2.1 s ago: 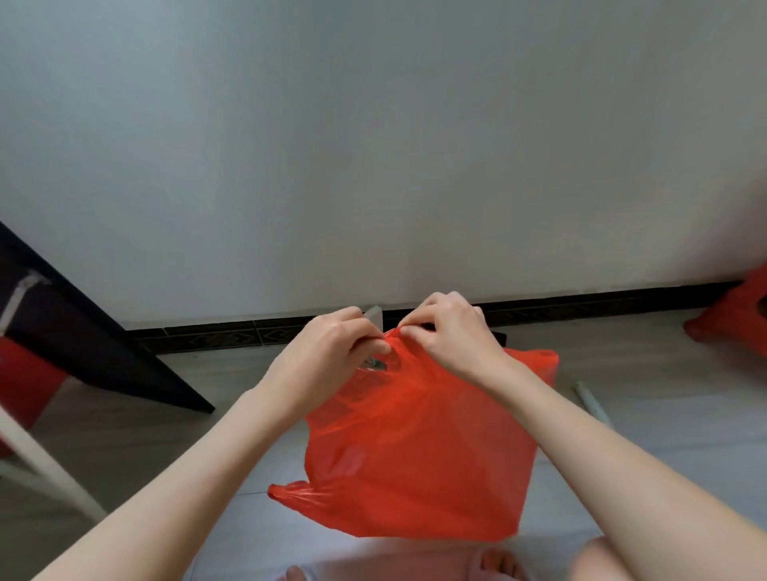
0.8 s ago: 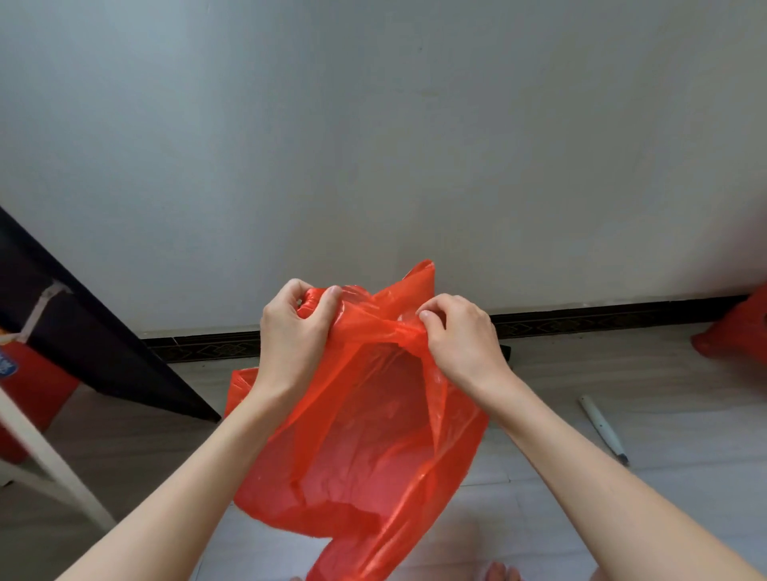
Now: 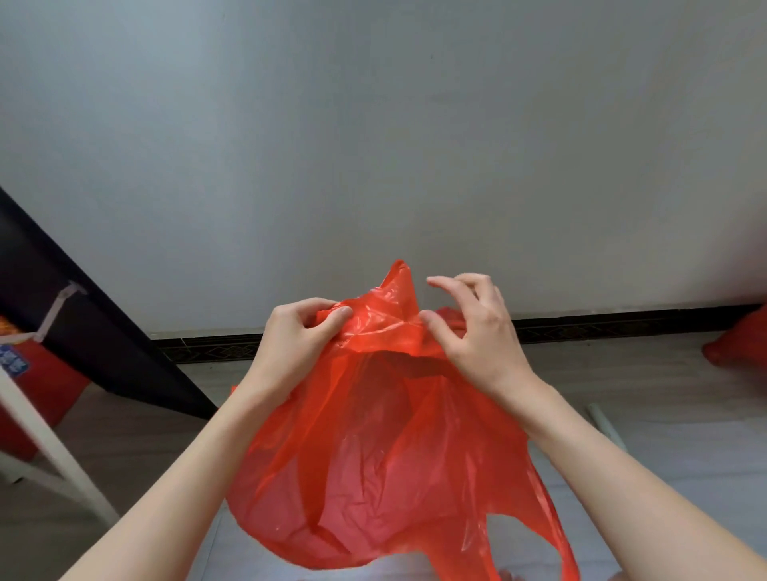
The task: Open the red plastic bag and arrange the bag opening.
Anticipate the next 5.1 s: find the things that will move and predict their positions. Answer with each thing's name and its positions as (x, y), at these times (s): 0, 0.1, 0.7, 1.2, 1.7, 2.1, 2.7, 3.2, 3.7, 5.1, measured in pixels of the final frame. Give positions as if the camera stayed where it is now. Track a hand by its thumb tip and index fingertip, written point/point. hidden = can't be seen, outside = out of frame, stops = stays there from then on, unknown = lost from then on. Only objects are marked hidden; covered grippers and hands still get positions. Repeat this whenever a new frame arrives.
red plastic bag: (383, 443) (376, 436) (371, 456) (404, 447) (396, 469) (410, 426) (390, 464) (395, 462) (424, 442) (427, 436)
left hand: (350, 305)/(356, 308) (344, 300)/(348, 304) (360, 319)/(359, 296) (381, 317)/(379, 321) (390, 328)/(388, 328) (327, 320)/(337, 308) (354, 328)/(368, 327) (348, 345)/(359, 334) (393, 353)/(391, 317) (374, 329)/(364, 335)
right hand: (419, 307)/(423, 285) (389, 331)/(399, 285) (427, 317)/(425, 342) (471, 294)/(477, 322) (415, 325)/(408, 335) (468, 292)/(470, 319) (383, 360)/(382, 320) (429, 322)/(416, 325) (432, 311)/(421, 338) (410, 334)/(427, 338)

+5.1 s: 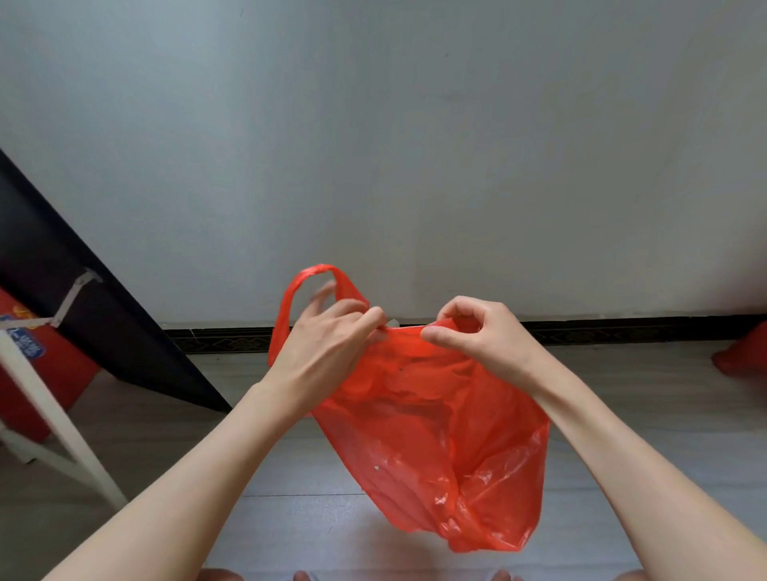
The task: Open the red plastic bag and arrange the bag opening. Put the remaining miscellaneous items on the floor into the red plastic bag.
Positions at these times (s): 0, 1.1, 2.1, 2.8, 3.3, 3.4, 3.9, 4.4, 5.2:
red plastic bag: (431, 431) (422, 450) (422, 464) (410, 482) (372, 463) (363, 459) (315, 468) (288, 468) (288, 468)
yellow box: hidden hidden hidden hidden hidden hidden (351, 357) (351, 357) (367, 352)
left hand: (382, 324)/(372, 330) (374, 334)/(376, 324) (351, 339)/(360, 343) (407, 364)/(396, 314) (318, 339)/(347, 333) (312, 353)/(337, 343) (271, 388)/(283, 376) (317, 380)/(308, 359) (363, 363)/(363, 336)
right hand: (417, 330)/(434, 335) (404, 329)/(392, 326) (413, 352)/(421, 305) (419, 327)/(412, 332) (415, 374)/(431, 357) (416, 392)/(415, 355) (353, 385)/(349, 369) (364, 389)/(370, 379) (402, 393)/(407, 391)

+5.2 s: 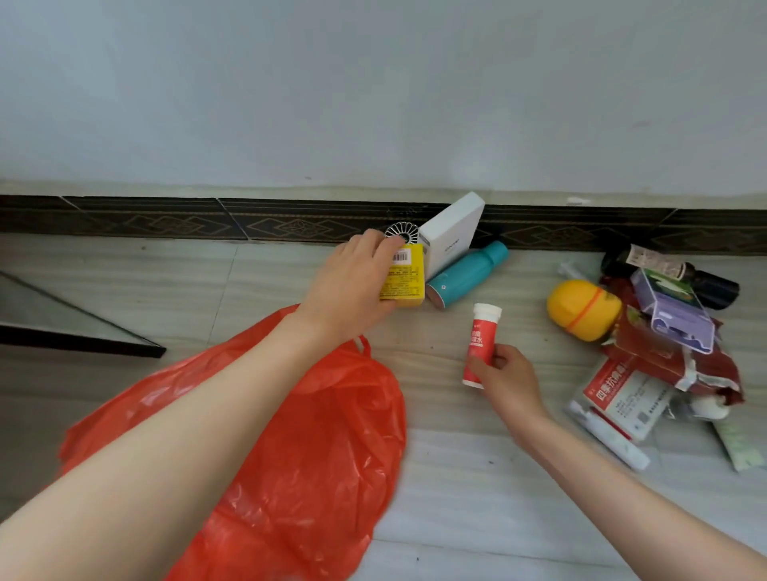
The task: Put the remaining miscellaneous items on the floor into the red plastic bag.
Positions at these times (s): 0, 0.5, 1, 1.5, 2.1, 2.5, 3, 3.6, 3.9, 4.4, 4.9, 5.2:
yellow box: (404, 274) (297, 497) (278, 444) (262, 464) stops
red tube with white cap: (482, 345) (386, 457) (318, 419) (320, 432) (321, 448) stops
small round black and silver fan: (403, 234) (403, 234) (403, 234) (403, 234) (404, 246) (403, 261) (378, 286) (214, 418) (231, 366) (215, 381) (224, 408) (213, 417)
flat white box: (451, 234) (451, 234) (451, 234) (451, 234) (448, 232) (471, 286) (484, 348) (339, 430) (296, 403) (300, 404) (298, 411) (309, 420)
left hand: (395, 298)/(397, 237) (297, 552)/(281, 434) (261, 491)/(256, 439) (342, 470)/(346, 404) (396, 277)/(406, 232) (402, 277)/(404, 242) (394, 312)/(366, 254) (223, 455)/(191, 384) (231, 399)/(208, 344) (215, 408)/(188, 363) (220, 428)/(222, 390) (274, 402)/(271, 398)
right hand: (470, 354)/(478, 345) (380, 473)/(377, 474) (327, 445)/(325, 412) (431, 383)/(441, 351) (425, 241)/(468, 197) (472, 319)/(515, 255) (489, 368)/(531, 316) (348, 453)/(389, 421) (273, 454)/(323, 396) (307, 463)/(323, 412) (323, 456)/(328, 412) (492, 425)/(502, 378)

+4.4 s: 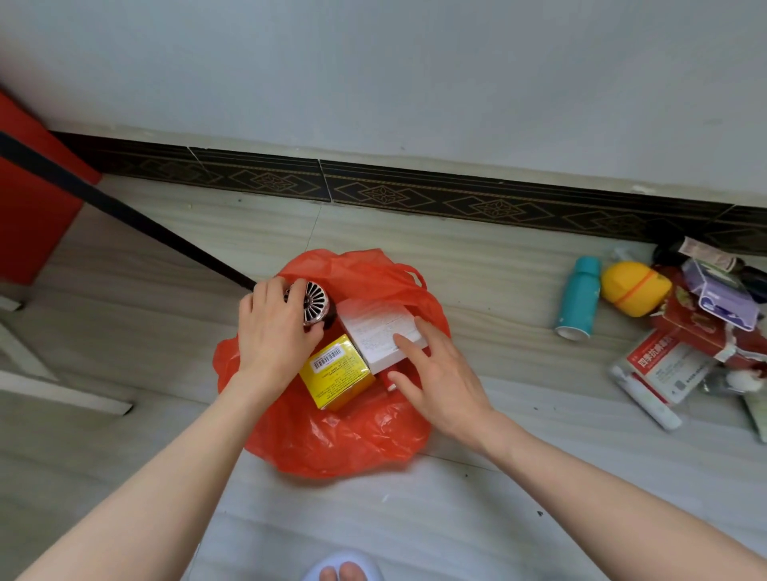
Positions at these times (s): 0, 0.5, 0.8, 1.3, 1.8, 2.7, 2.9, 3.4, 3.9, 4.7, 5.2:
small round black and silver fan: (313, 305) (315, 330) (304, 335) stops
flat white box: (382, 332) (380, 337) (396, 345) stops
teal spray can: (579, 298) (579, 298) (579, 298) (579, 298) (573, 291) (305, 323) (317, 301) (341, 295) stops
purple carton with hang tab: (721, 295) (721, 295) (721, 295) (721, 295) (713, 275) (388, 335) (374, 314) (389, 315) (397, 312) stops
red and white medicine box: (669, 364) (669, 364) (669, 364) (669, 364) (669, 364) (669, 364) (669, 364) (669, 364) (669, 364) (669, 364) (663, 342)
dark red instant noodle packet: (707, 327) (707, 327) (707, 327) (707, 327) (707, 327) (707, 327) (707, 327) (707, 327) (707, 327) (707, 327) (728, 299)
left hand: (312, 326)/(295, 287) (313, 344)/(315, 315) (378, 315)/(369, 316) (584, 349)/(588, 304) (569, 315)/(557, 281) (309, 339)/(285, 309) (320, 322)/(304, 293) (350, 332)/(351, 306) (431, 348)/(424, 311) (689, 411)/(637, 355) (653, 377)/(633, 319)
right hand: (390, 374)/(399, 341) (404, 370)/(406, 340) (550, 362)/(561, 327) (714, 312)/(756, 309) (702, 282)/(741, 283) (382, 348)/(404, 329) (367, 324)/(387, 301) (401, 343)/(404, 320) (493, 343)/(503, 306) (708, 359)/(729, 325) (761, 322)/(748, 312)

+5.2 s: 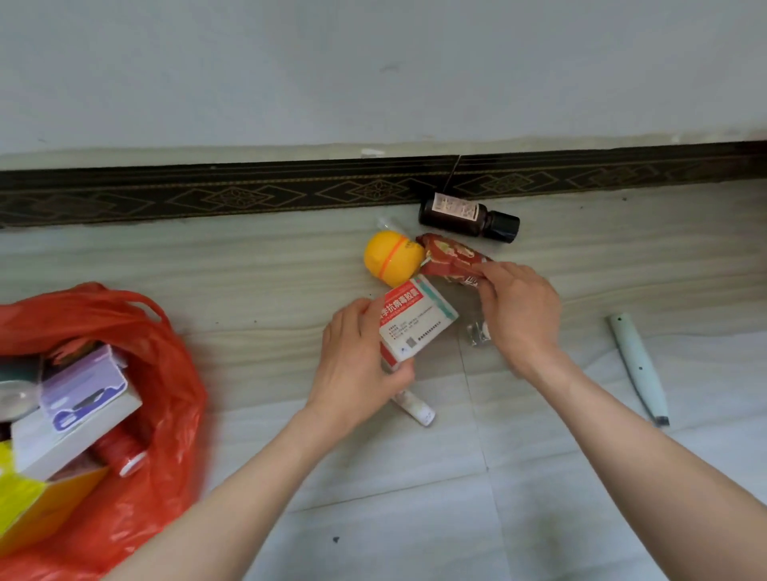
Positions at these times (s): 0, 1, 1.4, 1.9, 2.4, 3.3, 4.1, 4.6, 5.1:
red plastic bag: (84, 437) (84, 437) (84, 437) (61, 447) (73, 435) (43, 437) stops
red and white medicine box: (413, 317) outside outside stops
dark red instant noodle packet: (455, 260) (65, 381) (37, 409) outside outside stops
slim white spray bottle: (415, 407) (415, 407) (415, 407) (415, 407) (415, 407) (370, 463) (178, 473) (11, 537) (33, 509)
small clear bottle with white cap: (478, 332) (478, 332) (478, 332) (478, 332) (478, 332) (486, 330) (248, 403) (146, 439) (151, 423)
left hand: (406, 360)/(385, 299) outside outside outside outside (362, 460)/(360, 391) (143, 503)/(129, 488) outside/(5, 524) (13, 522)/(23, 502)
right hand: (485, 276)/(478, 267) outside outside outside outside (487, 347)/(501, 313) (242, 395)/(248, 381) (139, 436)/(136, 430) (134, 437)/(140, 409)

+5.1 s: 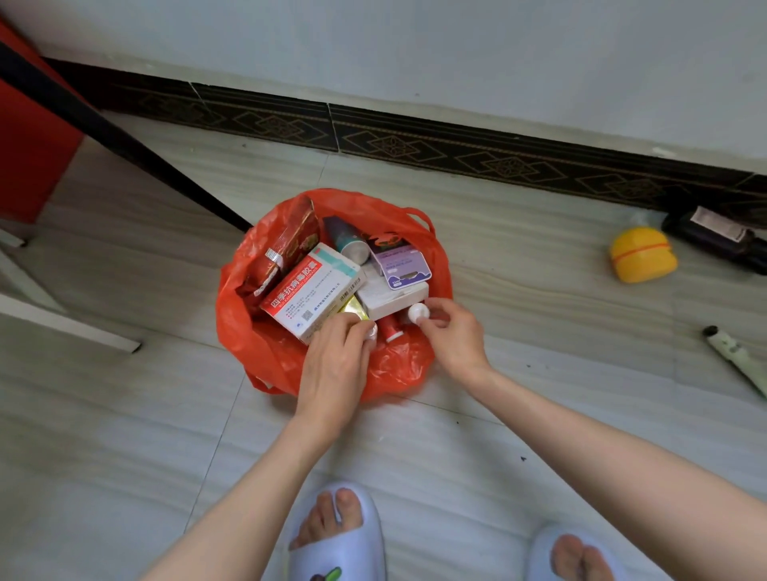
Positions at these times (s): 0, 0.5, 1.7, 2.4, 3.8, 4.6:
red plastic bag: (332, 297) (332, 297) (332, 297) (332, 297) (348, 301) (355, 297)
yellow egg-shaped container: (642, 254) (642, 254) (637, 284) (439, 247) (340, 228) (340, 228)
pale green cream tube: (737, 358) (737, 358) (700, 354) (490, 282) hidden hidden
left hand: (365, 335)/(364, 327) (415, 355)/(418, 309) (646, 302)/(641, 250) (463, 263)/(441, 206) (339, 175)/(345, 173) (349, 179)/(353, 173)
right hand: (419, 316)/(421, 300) (489, 327)/(493, 300) (710, 372)/(717, 361) (490, 294)/(493, 277) (457, 233)/(452, 239) (480, 236)/(479, 234)

